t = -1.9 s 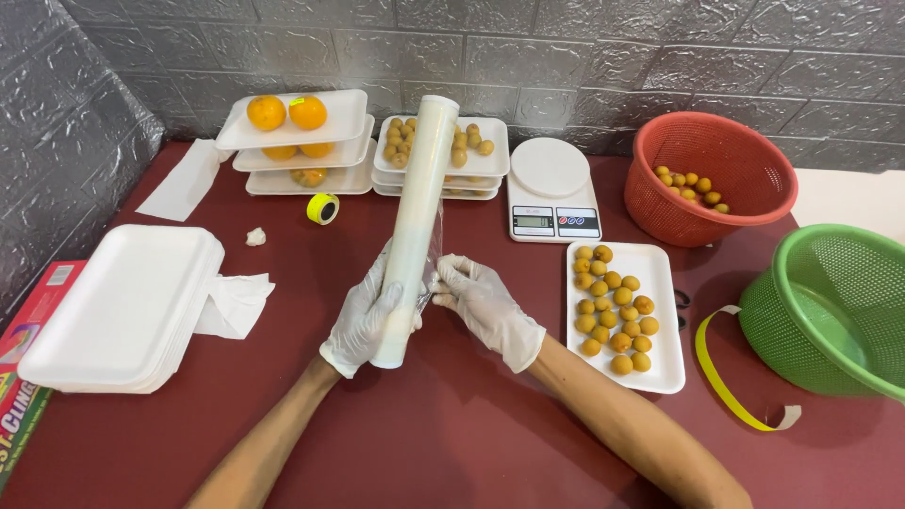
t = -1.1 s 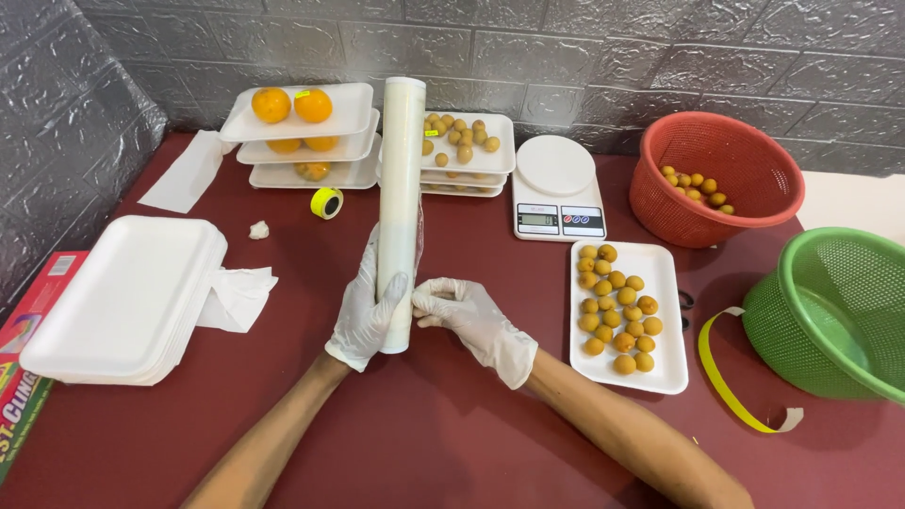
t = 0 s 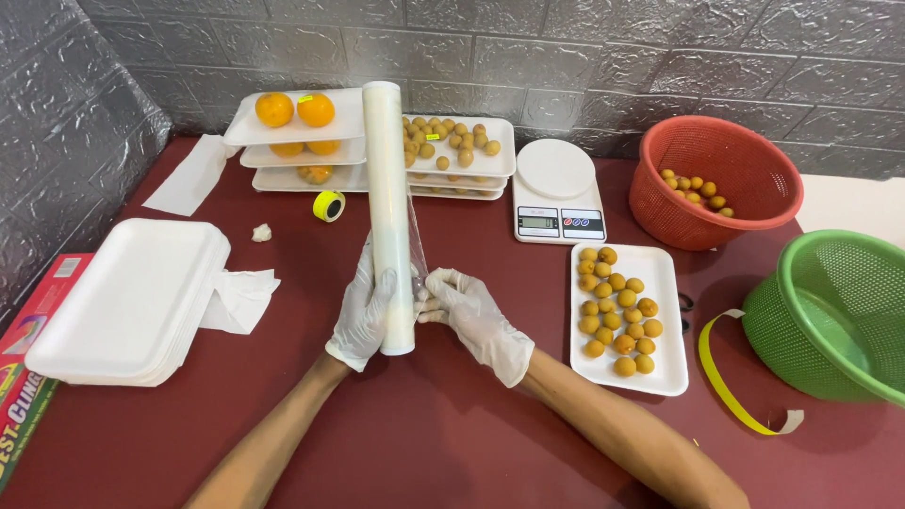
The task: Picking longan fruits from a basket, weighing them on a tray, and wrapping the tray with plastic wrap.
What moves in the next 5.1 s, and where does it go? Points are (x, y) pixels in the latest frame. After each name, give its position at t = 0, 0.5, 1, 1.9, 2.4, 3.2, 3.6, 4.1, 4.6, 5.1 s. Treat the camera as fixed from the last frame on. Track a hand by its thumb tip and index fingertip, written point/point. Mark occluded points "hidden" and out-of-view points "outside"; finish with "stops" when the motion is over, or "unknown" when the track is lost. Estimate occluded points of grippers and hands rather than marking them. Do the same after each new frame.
roll of clear plastic wrap: (390, 218) (378, 212) (381, 211) (361, 207) (357, 205) (426, 252) (454, 285) (442, 277) (430, 279) (428, 268)
left hand: (394, 269)/(384, 226) (388, 265)/(366, 227) (394, 267)/(371, 229) (376, 259)/(348, 225) (376, 262)/(351, 226) (430, 309)/(436, 262) (440, 348)/(456, 279) (442, 327)/(439, 280) (420, 317)/(430, 313) (424, 307)/(426, 269)
right hand: (424, 280)/(421, 289) (394, 311)/(400, 309) (403, 312)/(404, 320) (399, 315)/(400, 313) (417, 308)/(416, 315) (490, 207)/(462, 216) (515, 195)/(495, 197) (520, 197)/(515, 200) (518, 198)/(516, 204) (519, 194)/(513, 194)

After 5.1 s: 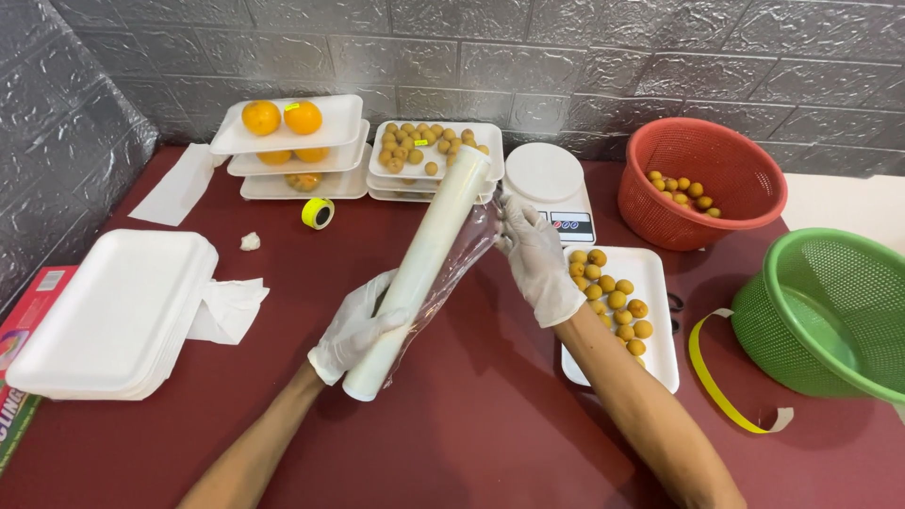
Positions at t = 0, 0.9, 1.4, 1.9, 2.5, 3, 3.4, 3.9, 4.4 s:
roll of clear plastic wrap: (417, 273) (400, 259) (391, 263) (425, 296) (420, 304) (411, 312) (405, 294) (414, 307) (421, 317)
left hand: (413, 312)/(415, 274) (408, 291)/(394, 258) (394, 279)/(404, 281) (414, 314)/(432, 316) (437, 317)/(430, 292) (427, 312)/(409, 306) (416, 304)/(418, 289) (428, 318)/(427, 302) (429, 321)/(430, 310)
right hand: (506, 197)/(501, 197) (438, 271)/(427, 287) (440, 274)/(433, 288) (470, 229)/(429, 246) (481, 233)/(472, 243) (460, 263)/(473, 237) (451, 241)/(441, 264) (473, 235)/(444, 248) (473, 231)/(444, 240)

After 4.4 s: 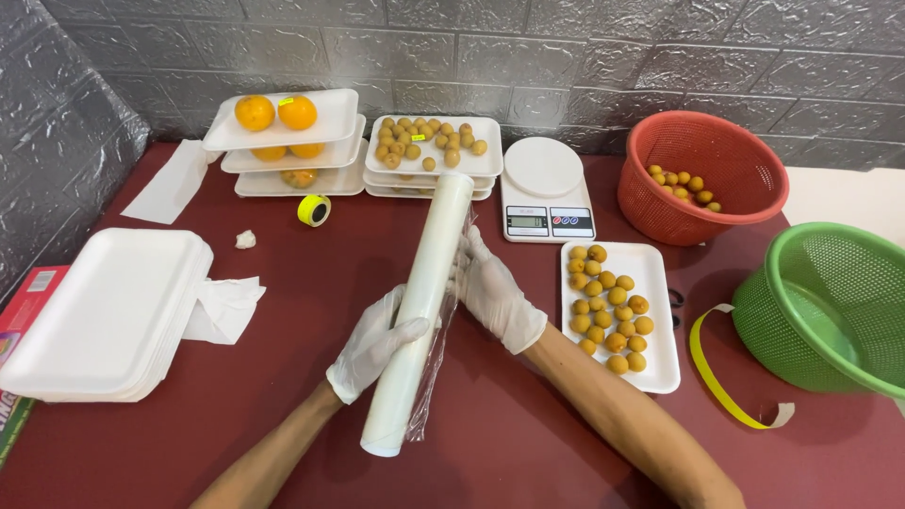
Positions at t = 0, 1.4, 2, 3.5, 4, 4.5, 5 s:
roll of clear plastic wrap: (420, 314) (386, 292) (362, 270) (371, 299) (384, 306) (383, 303) (407, 307)
left hand: (428, 319)/(429, 307) (381, 270)/(401, 273) (372, 260)/(371, 260) (374, 280)/(386, 288) (400, 290)/(403, 282) (396, 286)/(385, 276) (418, 290)/(403, 282)
right hand: (472, 227)/(442, 235) (482, 232)/(463, 242) (403, 299)/(399, 320) (437, 268)/(398, 293) (455, 251)/(446, 263) (475, 243)/(471, 261) (489, 232)/(486, 246)

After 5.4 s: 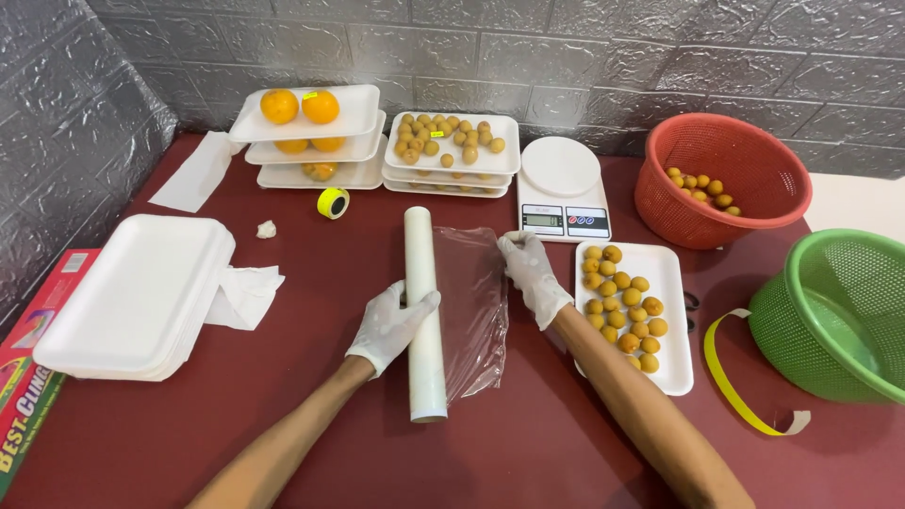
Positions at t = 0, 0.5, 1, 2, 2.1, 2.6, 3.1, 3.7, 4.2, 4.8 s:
roll of clear plastic wrap: (423, 312) (423, 315) (419, 318) (408, 317) (405, 318) (393, 317) (396, 317) (385, 317) (382, 319) (364, 317)
left hand: (441, 296)/(417, 291) (443, 299)/(417, 292) (435, 303)/(403, 291) (434, 318)/(403, 258) (426, 317)/(409, 253) (413, 303)/(412, 254) (418, 306)/(418, 257) (393, 302)/(402, 260) (411, 324)/(403, 258) (376, 326)/(384, 263)
right hand: (501, 242)/(503, 243) (452, 326)/(476, 251) (456, 330)/(480, 250) (487, 397)/(476, 279) (490, 399)/(479, 281) (486, 398)/(476, 279) (448, 339)/(461, 247) (454, 342)/(473, 246) (453, 379)/(468, 270) (471, 393)/(471, 273)

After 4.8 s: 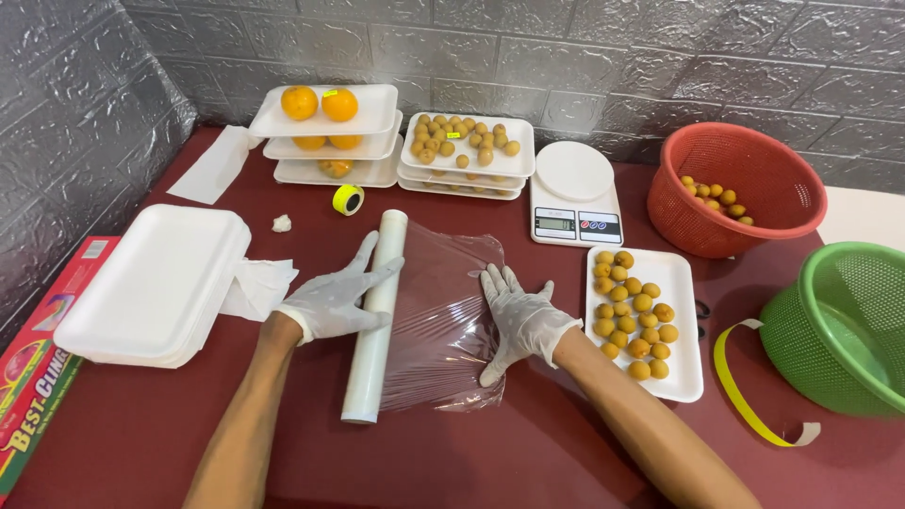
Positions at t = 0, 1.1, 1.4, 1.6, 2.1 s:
roll of clear plastic wrap: (378, 314) (360, 314) stops
left hand: (390, 323)/(399, 262) (386, 307)/(375, 246) (387, 306)/(373, 246) (386, 306)/(372, 246) (376, 302)/(374, 244)
right hand: (482, 393)/(484, 275) (468, 300)/(497, 237) (463, 319)/(493, 242) (464, 319)/(493, 242) (468, 336)/(491, 241)

